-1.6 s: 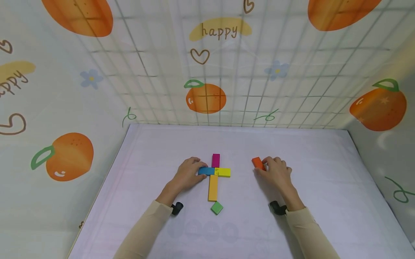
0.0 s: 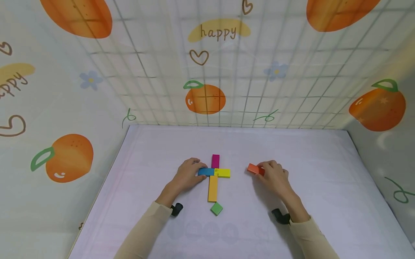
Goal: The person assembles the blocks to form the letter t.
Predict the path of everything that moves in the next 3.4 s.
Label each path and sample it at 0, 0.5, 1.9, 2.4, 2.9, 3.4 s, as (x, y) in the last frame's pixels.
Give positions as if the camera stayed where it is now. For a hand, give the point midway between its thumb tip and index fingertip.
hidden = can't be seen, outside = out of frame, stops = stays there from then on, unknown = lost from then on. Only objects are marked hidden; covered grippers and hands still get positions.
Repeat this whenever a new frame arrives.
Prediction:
orange-red rectangular block: (256, 170) (251, 177) (235, 205) (233, 211) stops
right hand: (256, 171) (252, 179) (235, 207) (233, 213) stops

